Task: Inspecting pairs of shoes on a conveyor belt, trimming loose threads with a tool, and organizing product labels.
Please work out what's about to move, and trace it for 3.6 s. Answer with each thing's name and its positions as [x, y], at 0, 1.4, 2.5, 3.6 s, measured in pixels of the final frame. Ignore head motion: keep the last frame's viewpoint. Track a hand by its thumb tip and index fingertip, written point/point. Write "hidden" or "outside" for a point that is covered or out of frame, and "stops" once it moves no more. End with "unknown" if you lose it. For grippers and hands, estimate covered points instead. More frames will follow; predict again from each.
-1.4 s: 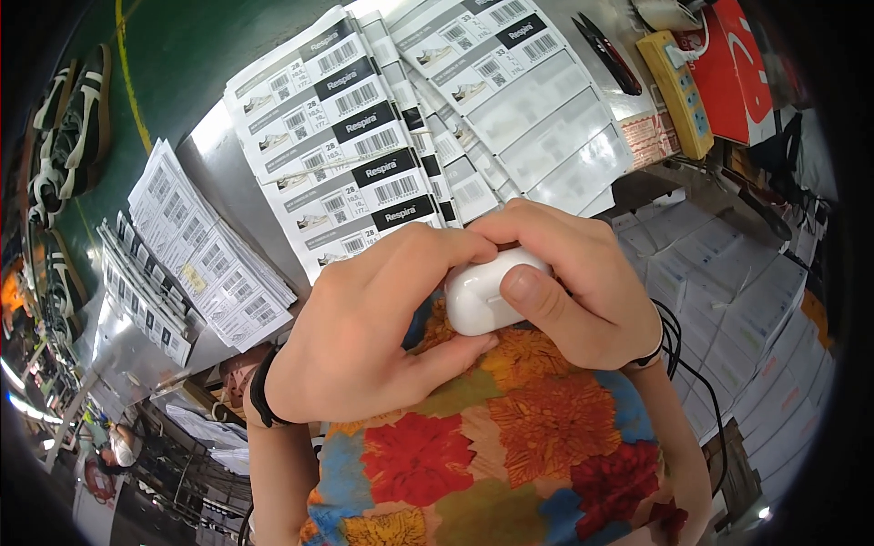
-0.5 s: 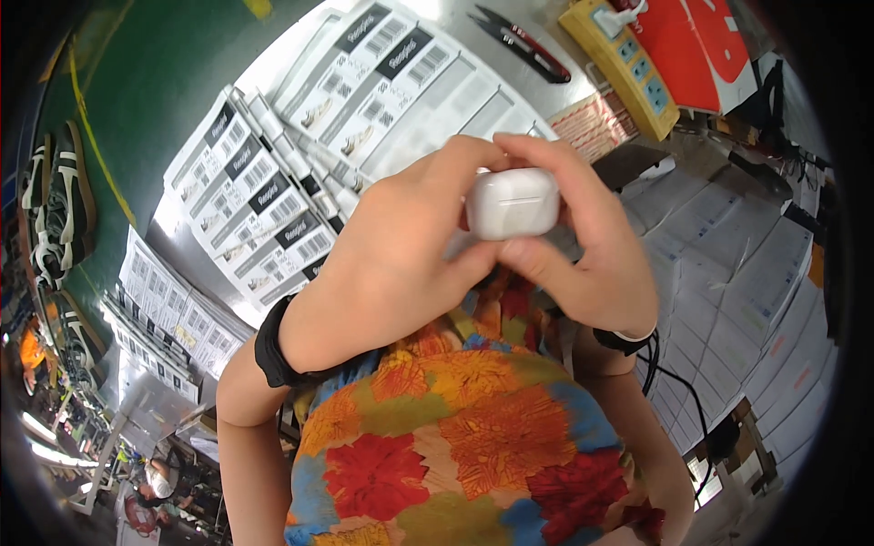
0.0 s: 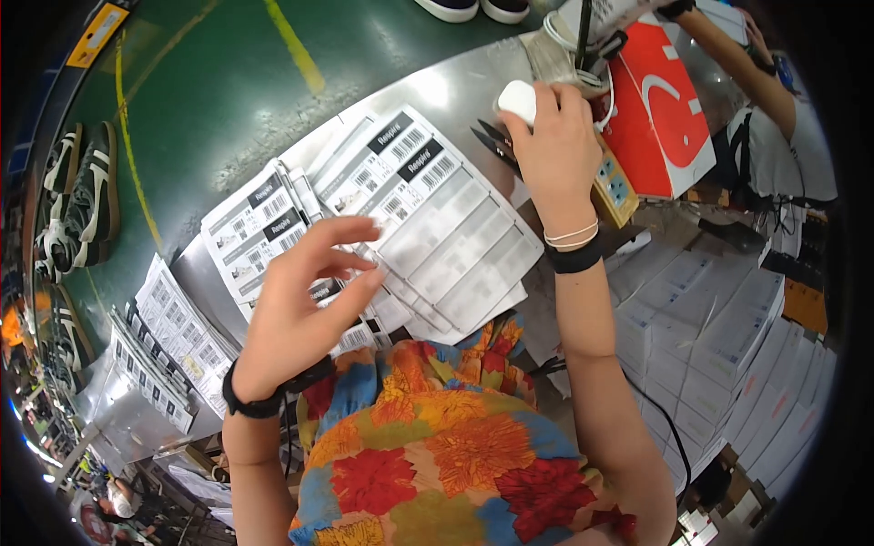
white earbud case: [516, 101] [541, 105] stops
dark green sneaker with white stripes: hidden [183, 147] [179, 161] [300, 36]
left hand: [373, 280]/[371, 226] [186, 243]/[169, 223] [195, 238]/[168, 228] [162, 254]/[138, 231]
right hand: [507, 116]/[538, 95] [336, 274]/[315, 221] [158, 170]/[148, 141] outside

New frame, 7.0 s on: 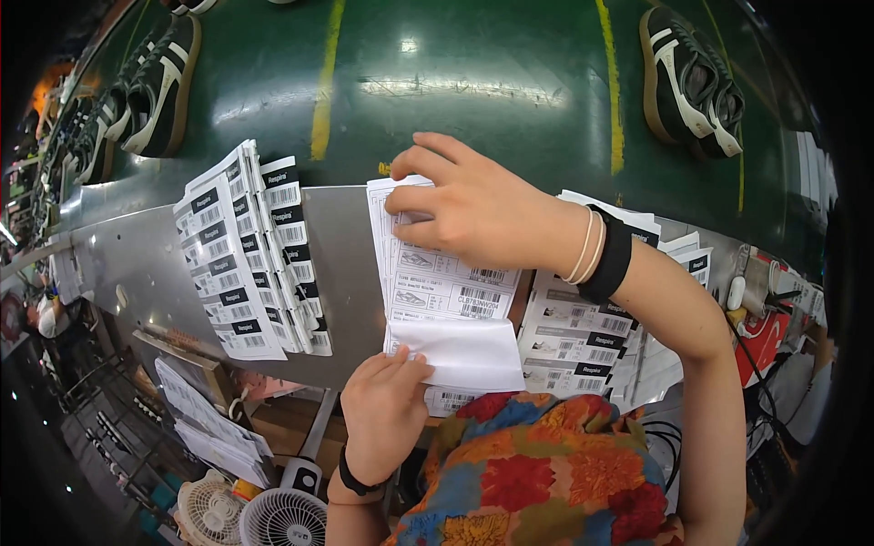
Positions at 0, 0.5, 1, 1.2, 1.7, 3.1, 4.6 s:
dark green sneaker with white stripes: outside outside outside outside outside outside [588, 121]
white barcode label: hidden [449, 291] [449, 291] [452, 286] [663, 349] [781, 136] [798, 153]
left hand: [413, 380]/[426, 366] [417, 365]/[421, 356] [411, 379]/[423, 365] [408, 372]/[420, 358] [587, 342]/[614, 262] outside [661, 285]/[646, 247]
right hand: [434, 235]/[418, 230] [606, 147]/[591, 170] [491, 212]/[442, 200] [486, 238]/[466, 244] [675, 316]/[684, 314] [772, 137]/[782, 153] [644, 165]/[653, 120]

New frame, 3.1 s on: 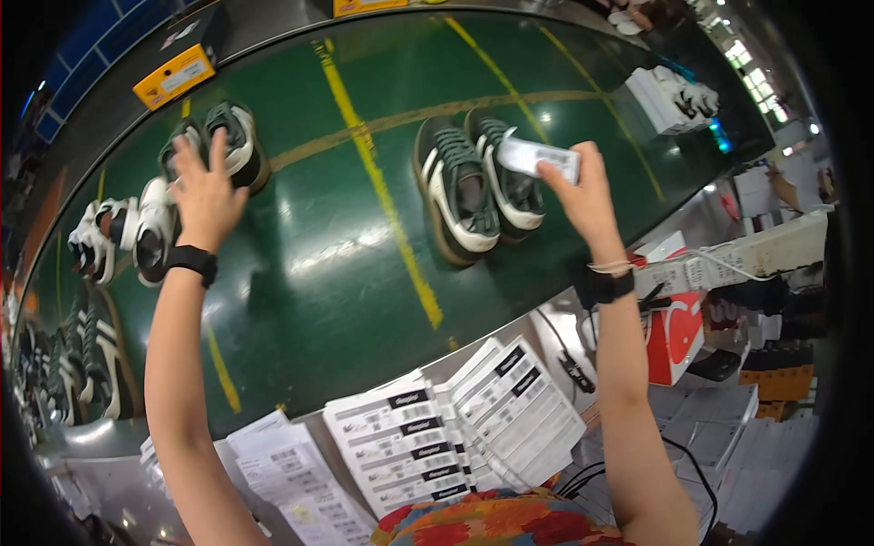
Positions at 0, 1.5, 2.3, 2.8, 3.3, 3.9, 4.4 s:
dark green sneaker with white stripes: [239, 143] [338, 325] [434, 451] [386, 263] stops
dark green sneaker with white stripes: [183, 150] [183, 150] [183, 150] [249, 277] [369, 458] [267, 455] [267, 455]
white barcode label: [538, 160] [558, 191] stops
left hand: [240, 187]/[220, 133] [418, 437]/[383, 422] [423, 521]/[382, 483] [309, 376]/[276, 352] outside/[369, 538] outside [263, 531]/[247, 516]
right hand: [540, 163]/[567, 160] [345, 373]/[331, 339] [386, 377]/[386, 372] [268, 320]/[256, 283] [322, 414]/[323, 414] [257, 416]/[265, 390] [273, 483]/[258, 463]

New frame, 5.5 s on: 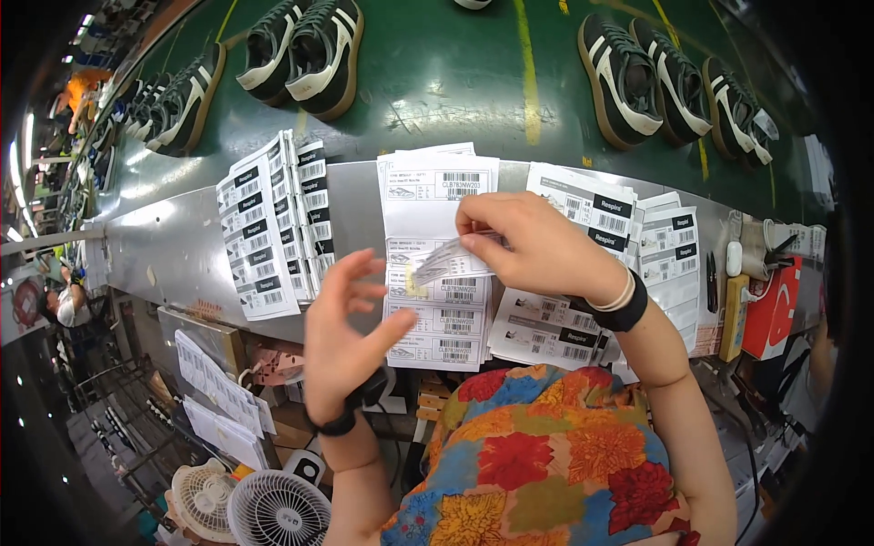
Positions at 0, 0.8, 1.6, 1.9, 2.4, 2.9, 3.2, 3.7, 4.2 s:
white barcode label: [451, 261] [439, 226] [436, 228] [439, 222] hidden hidden hidden hidden hidden
stack of white barcode label sheets: [437, 259] [437, 259] [437, 259] [437, 259] [436, 251] [452, 272] [443, 276] [451, 267] [453, 265]
left hand: [388, 294]/[377, 270] [402, 234]/[387, 231] [403, 237]/[388, 231] [394, 223]/[376, 209] [395, 250]/[373, 197] [427, 342]/[429, 334] [455, 327]/[455, 314] [457, 323]/[455, 314] [452, 368]/[434, 339]
right hand: [472, 241]/[474, 235] [477, 224]/[490, 218] [478, 227]/[489, 224] [485, 215]/[490, 182] [493, 226]/[492, 213] [439, 239]/[401, 221] [442, 217]/[406, 208] [433, 218]/[415, 213] [427, 234]/[406, 211]

